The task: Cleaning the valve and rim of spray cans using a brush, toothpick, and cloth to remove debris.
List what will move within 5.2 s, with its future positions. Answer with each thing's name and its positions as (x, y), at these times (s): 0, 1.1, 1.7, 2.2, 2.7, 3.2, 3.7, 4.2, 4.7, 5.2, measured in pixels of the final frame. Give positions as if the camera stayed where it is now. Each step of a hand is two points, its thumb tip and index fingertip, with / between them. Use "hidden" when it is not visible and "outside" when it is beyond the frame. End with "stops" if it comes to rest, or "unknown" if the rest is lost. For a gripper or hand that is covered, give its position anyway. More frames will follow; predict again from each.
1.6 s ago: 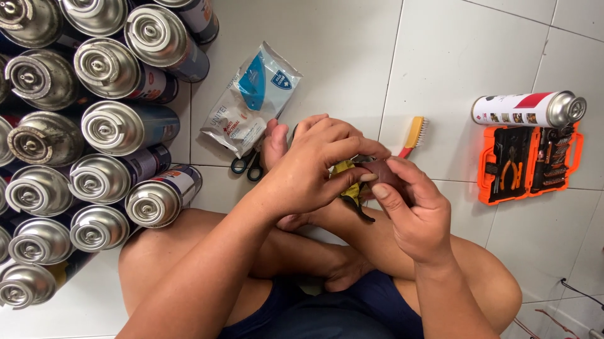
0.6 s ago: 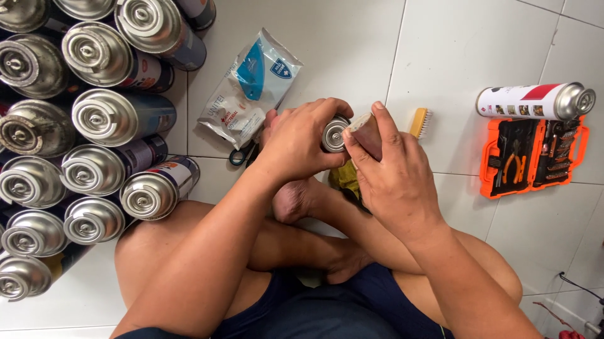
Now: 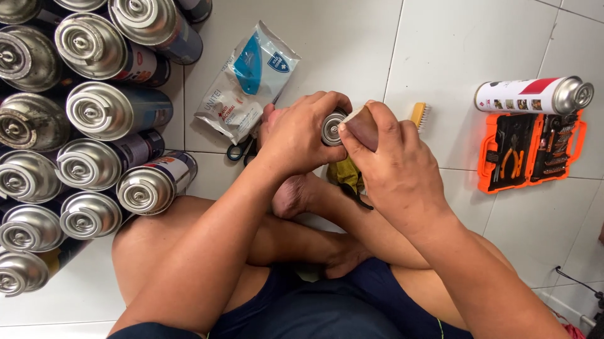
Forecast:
brown folded sandpaper: (361, 127) (361, 125) (362, 124) (368, 127) (365, 122) (379, 136) (398, 148) (381, 121) (374, 125) (381, 122)
left hand: (342, 147)/(346, 113) (349, 146)/(351, 109) (348, 147)/(352, 112) (347, 147)/(352, 114) (350, 147)/(353, 111) (349, 147)/(354, 115) (359, 148)/(359, 111) stops
right hand: (374, 149)/(343, 126) (372, 144)/(344, 124) (374, 146)/(346, 124) (381, 152)/(352, 131) (370, 147)/(348, 125) (380, 165)/(359, 144) (389, 152)/(398, 121) (360, 127)/(385, 119) (359, 128)/(375, 137) (365, 131)/(378, 136)

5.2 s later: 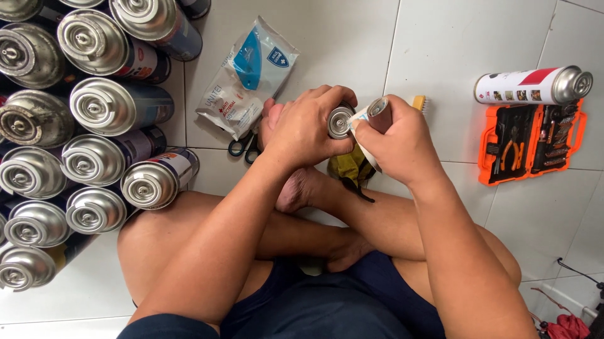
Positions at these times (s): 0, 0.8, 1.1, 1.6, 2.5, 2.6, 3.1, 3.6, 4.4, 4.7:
brown folded sandpaper: (376, 115) (359, 112) (364, 111) (362, 109) (391, 111) (391, 114) (362, 118) stops
left hand: (355, 144)/(353, 106) (350, 142)/(352, 101) (353, 141)/(351, 106) (354, 139)/(351, 103) (353, 140)/(353, 102) (352, 140)/(352, 101) (351, 138)/(350, 98) (349, 133)/(349, 96) (351, 129)/(348, 95) (350, 136)/(348, 96)
right hand: (360, 124)/(373, 128) (347, 118)/(361, 111) (353, 119)/(369, 117) (345, 120)/(362, 120) (376, 110)/(388, 111) (366, 121)/(380, 122) (346, 126)/(354, 130) (343, 128)/(353, 129) (344, 128)/(352, 127) (349, 129)/(354, 127)

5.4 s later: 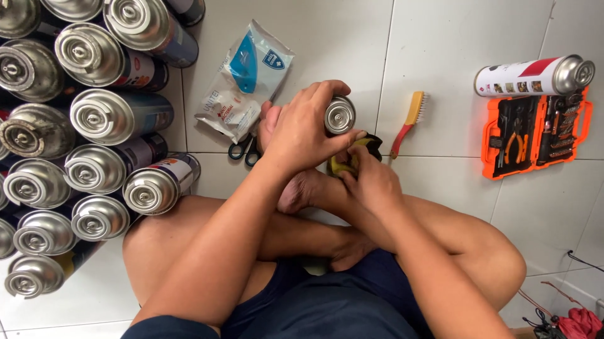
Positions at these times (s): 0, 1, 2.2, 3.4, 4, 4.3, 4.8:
blue and white spray can: (339, 116) (339, 117) (340, 118) (338, 129) (334, 130) stops
yellow and black cloth: (353, 156) (364, 168) (352, 126) (346, 118) (335, 119) stops
thin metal pick tool: hidden hidden (335, 165) hidden (362, 163) (377, 144) (356, 122)
left hand: (353, 137)/(346, 92) (345, 144)/(344, 91) (348, 143)/(346, 92) (346, 119)/(354, 102) (343, 107)/(346, 98) (344, 102)/(341, 96) (345, 102)/(342, 96)
right hand: (344, 175)/(351, 153) (381, 134)/(377, 129) (359, 115)/(350, 103) (339, 153)/(344, 158) (357, 169)/(360, 160) (393, 165)/(389, 154) (369, 146)/(359, 133)

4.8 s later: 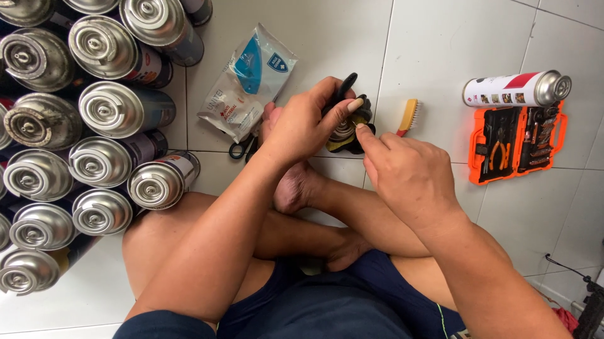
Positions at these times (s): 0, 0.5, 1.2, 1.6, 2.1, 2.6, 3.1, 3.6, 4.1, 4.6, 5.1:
blue and white spray can: (342, 131) (343, 125) (347, 133) (344, 132) (343, 129) (347, 118) (340, 130) (344, 130) (348, 124) stops
yellow and black cloth: (355, 120) (355, 108) (353, 113) (347, 105) (358, 99) (361, 108) (353, 137) (354, 136) (360, 131) (365, 126) (366, 124)
thin metal pick tool: (360, 124) hidden hidden hidden hidden hidden hidden hidden (370, 131) (374, 119) (376, 109)
left hand: (354, 103)/(350, 99) (355, 148)/(352, 99) (360, 146)/(349, 106) (357, 144)/(346, 107) (357, 148)/(348, 105) (356, 148)/(348, 104) (351, 150)/(347, 103) (351, 153)/(348, 102) (350, 155)/(348, 103) (351, 145)/(349, 97) (356, 145)/(353, 98)
right hand: (374, 147)/(365, 134) (376, 134)/(360, 128) (379, 144)/(377, 150) (376, 139)/(378, 148) (377, 141)/(380, 156) (372, 139)/(358, 136) (377, 134)/(368, 132) (375, 135)/(363, 128) (376, 134)/(369, 143) (368, 176)/(371, 166) (371, 133)/(374, 126)

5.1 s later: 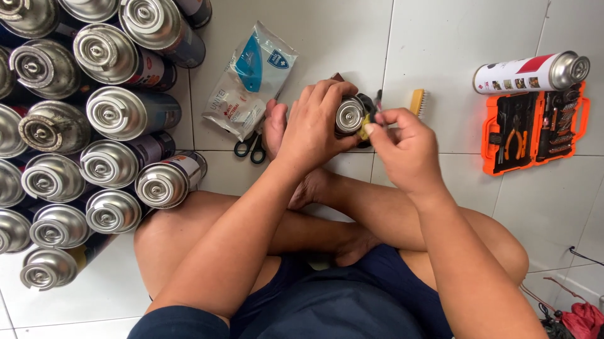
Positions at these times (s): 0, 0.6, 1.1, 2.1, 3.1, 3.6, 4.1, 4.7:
yellow and black cloth: (367, 118) (351, 99) (360, 110) (347, 101) (343, 103) (353, 107) (393, 102) (354, 100)
thin metal pick tool: (378, 102) (380, 121) (377, 118) hidden hidden (358, 121) (416, 131) hidden
left hand: (357, 139)/(352, 92) (364, 133)/(359, 77) (361, 134)/(362, 93) (355, 140)/(356, 95) (355, 140)/(357, 94) (357, 136)/(351, 91) (363, 136)/(358, 88) (358, 139)/(353, 92)
right hand: (373, 127)/(376, 120) (368, 116)/(362, 115) (392, 130)/(390, 120) (377, 125)/(374, 128) (376, 132)/(380, 146) (372, 117)/(363, 131) (420, 123)/(418, 117) (377, 119)/(377, 124)

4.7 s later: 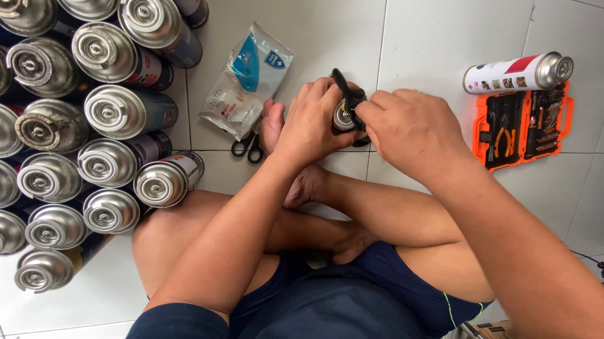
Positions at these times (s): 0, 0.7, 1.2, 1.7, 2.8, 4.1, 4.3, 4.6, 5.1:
blue and white spray can: (343, 116) (349, 124) (347, 113) (350, 112) (331, 132) (444, 97) (414, 98) (354, 135) (366, 97)
yellow and black cloth: (352, 98) (355, 101) (357, 110) (391, 103) (368, 104) stops
thin metal pick tool: hidden hidden (359, 116) hidden (372, 140) hidden hidden hidden hidden
left hand: (357, 136)/(352, 89) (356, 138)/(350, 100) (356, 135)/(346, 87) (357, 140)/(356, 85) (311, 79)/(283, 100) (334, 82)/(328, 65) (339, 83)/(332, 62) (390, 158)/(380, 80) (387, 124)/(352, 69)
right hand: (375, 116)/(376, 120) (380, 135)/(379, 141) (369, 111)/(366, 128) (421, 122)/(421, 121) (375, 141)/(361, 131) (417, 112)/(449, 93) (408, 110)/(431, 102) (354, 142)/(366, 125) (450, 89)/(444, 82)

